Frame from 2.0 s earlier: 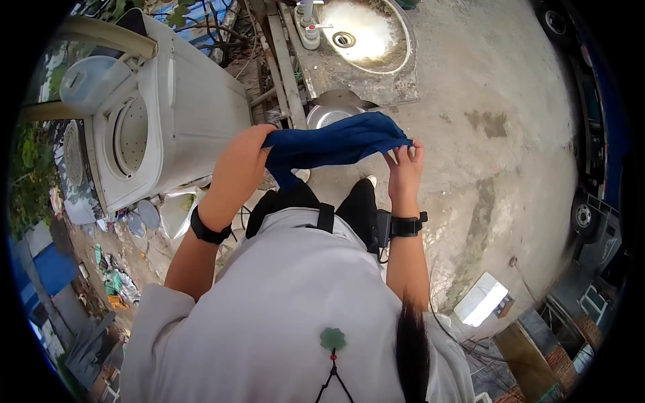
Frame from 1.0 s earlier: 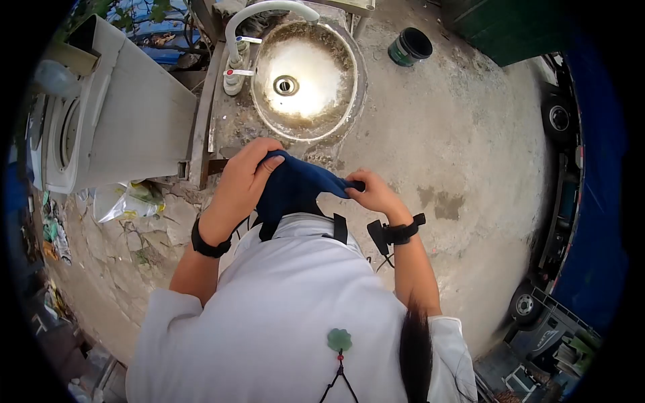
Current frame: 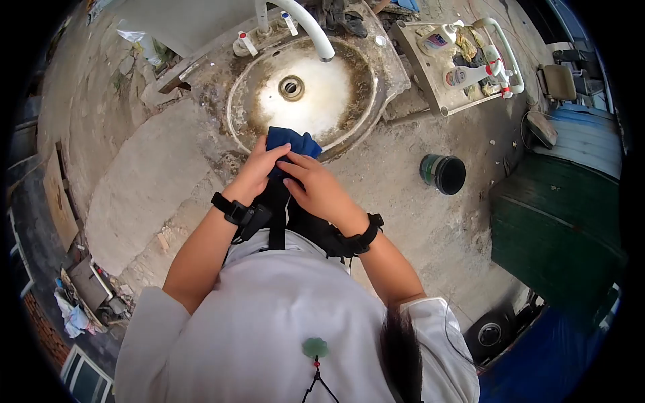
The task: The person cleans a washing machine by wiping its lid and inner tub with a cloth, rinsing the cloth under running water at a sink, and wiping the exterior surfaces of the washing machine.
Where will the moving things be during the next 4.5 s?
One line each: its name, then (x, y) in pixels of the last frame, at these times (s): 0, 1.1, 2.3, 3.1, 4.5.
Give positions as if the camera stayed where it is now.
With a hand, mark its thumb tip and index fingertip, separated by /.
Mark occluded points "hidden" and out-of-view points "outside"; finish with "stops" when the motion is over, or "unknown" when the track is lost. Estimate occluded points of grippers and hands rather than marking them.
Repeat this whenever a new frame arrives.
blue cloth: (292, 146) (321, 109) (322, 92) (319, 95) (324, 88)
left hand: (288, 141)/(285, 135) (315, 111)/(310, 103) (301, 87)/(308, 89) (318, 83)/(322, 84) (332, 79)/(329, 83)
right hand: (290, 179)/(286, 161) (287, 34)/(288, 16) (315, 91)/(311, 95) (314, 87)/(317, 89) (322, 78)/(320, 74)

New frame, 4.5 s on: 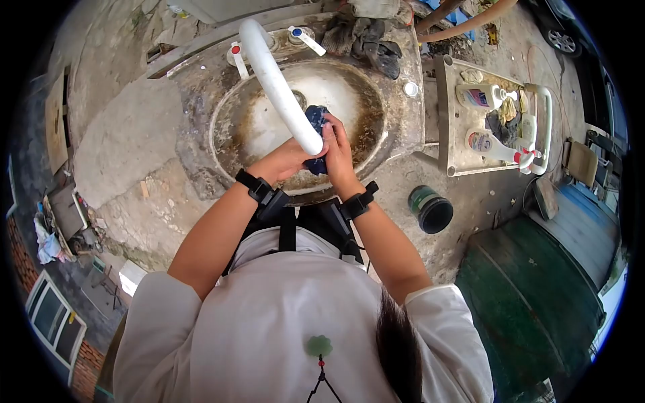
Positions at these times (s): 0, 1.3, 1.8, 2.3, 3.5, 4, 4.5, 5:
blue cloth: (317, 139) (308, 149) (306, 149) (316, 141) (319, 131) (303, 150) (309, 153) (306, 141)
left hand: (327, 140)/(327, 130) (310, 164)/(310, 131) (297, 112)/(312, 120) (315, 123)/(316, 121) (323, 166)/(321, 139) (312, 152)/(313, 135) (313, 125)/(319, 125) (317, 141)/(310, 115)
right hand: (319, 128)/(322, 115) (322, 120)/(319, 116) (310, 135)/(321, 126) (318, 119)/(312, 123) (306, 125)/(307, 124) (312, 126)/(305, 118) (313, 122)/(305, 121) (326, 109)/(308, 106)

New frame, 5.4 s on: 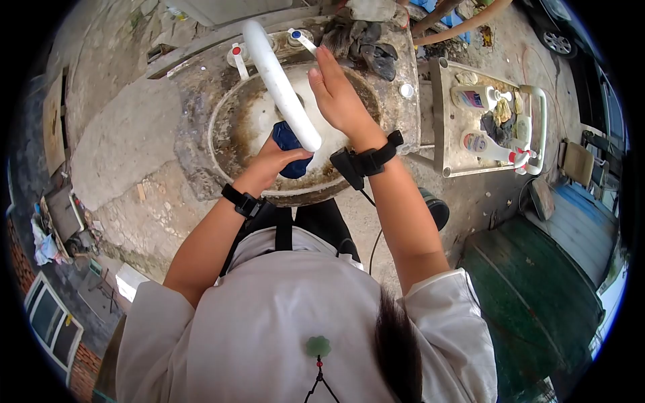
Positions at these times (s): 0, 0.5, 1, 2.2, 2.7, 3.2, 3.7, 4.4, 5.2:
blue cloth: (289, 149) (295, 154) (295, 157) (296, 152) (293, 163) (280, 173) (263, 215) (159, 226) (55, 113)
left hand: (311, 152)/(305, 128) (310, 155)/(307, 138) (311, 180)/(310, 154) (300, 167)/(296, 157) (288, 174)/(288, 163) (274, 190)/(278, 171) (257, 239)/(263, 194) (137, 216)/(138, 211) (35, 136)/(34, 130)
right hand: (312, 71)/(322, 50) (301, 122)/(305, 103) (282, 142)/(289, 134) (283, 138)/(288, 135) (298, 146)/(292, 148) (276, 153)/(278, 160) (264, 216)/(280, 197) (180, 227)/(190, 218) (70, 114)/(76, 109)

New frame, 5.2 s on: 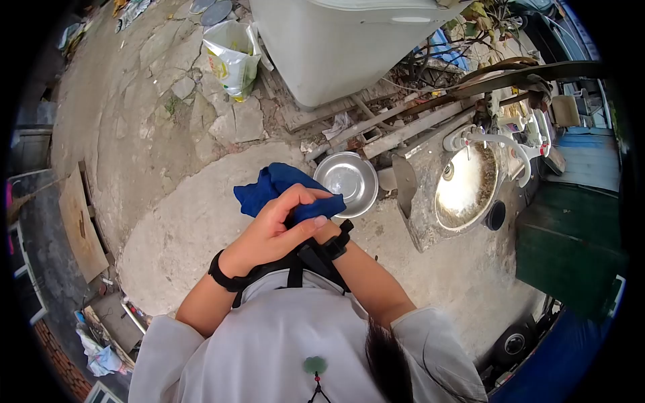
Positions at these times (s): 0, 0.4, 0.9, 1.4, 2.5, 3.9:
blue cloth: (282, 191) (331, 65) outside outside outside outside
left hand: (320, 221)/(309, 210) (268, 31)/(256, 34) (342, 3)/outside (344, 10)/outside outside outside
right hand: (279, 197)/(271, 192) (378, 59)/(401, 54) (366, 0)/outside outside outside outside

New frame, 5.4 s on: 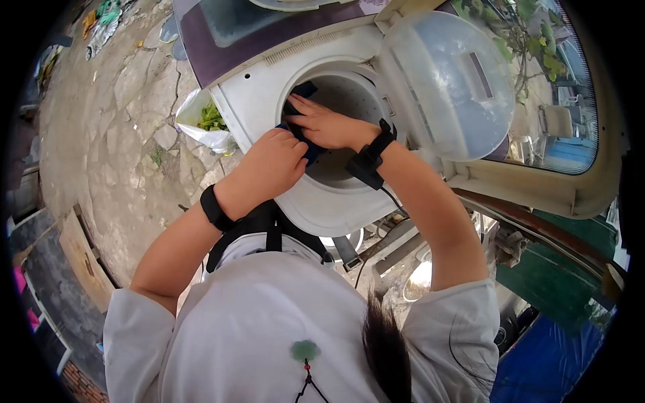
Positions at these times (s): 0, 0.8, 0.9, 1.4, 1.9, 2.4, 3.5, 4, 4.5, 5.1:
blue cloth: (300, 126) (329, 114) (337, 125) (493, 79) (467, 80) (422, 99) (422, 77) (434, 79) (426, 80) (431, 86)
round translucent inner tub lid: (445, 86) (445, 86) (445, 86) (449, 98) (433, 102) (446, 103) (448, 67) (445, 70) (442, 65) (443, 64)
left hand: (301, 163)/(303, 152) (308, 141)/(313, 133) (309, 144)/(315, 136) outside (461, 34)/(475, 22) (433, 45)/(460, 45) (383, 35)/(388, 29) (436, 19)/(443, 7) (387, 26)/(386, 24) (398, 29)/(399, 16)
right hand: (306, 129)/(286, 116) (361, 102)/(362, 95) (366, 126)/(368, 120) (534, 106)/(552, 103) (496, 90)/(520, 88) (443, 128)/(465, 113) (453, 105)/(456, 99) (443, 113)/(441, 108) (444, 111)/(449, 109) (457, 120)/(462, 118)

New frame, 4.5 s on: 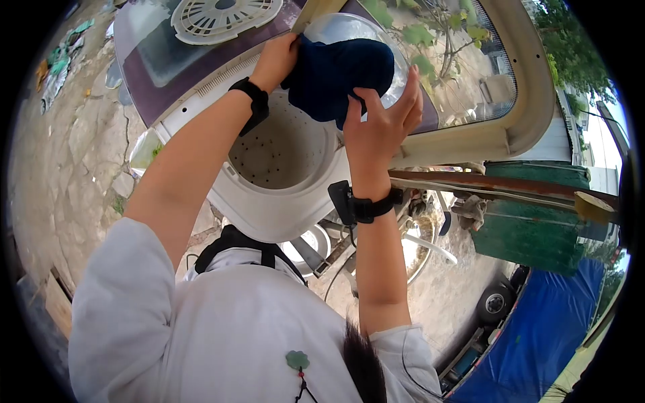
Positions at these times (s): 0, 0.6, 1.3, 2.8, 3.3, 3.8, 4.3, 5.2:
blue cloth: (338, 77) (343, 81) (355, 85) (339, 79) (333, 80) (341, 80) (341, 80) (357, 68)
round translucent inner tub lid: (358, 60) (358, 60) (359, 60) (357, 61) (352, 61) (363, 62) (364, 63) (369, 70)
left hand: (299, 38)/(299, 37) (309, 38)/(309, 27) (333, 83)/(331, 77) (297, 56)/(287, 39) (301, 53)/(289, 32) (300, 61)/(289, 39) (299, 63)/(294, 41) (371, 21)/outside
right hand: (355, 99)/(358, 95) (370, 103)/(372, 99) (367, 100)/(368, 94) (359, 100)/(365, 98) (349, 105)/(353, 102) (370, 96)/(377, 93) (368, 95)/(375, 92) (374, 99)/(382, 98)

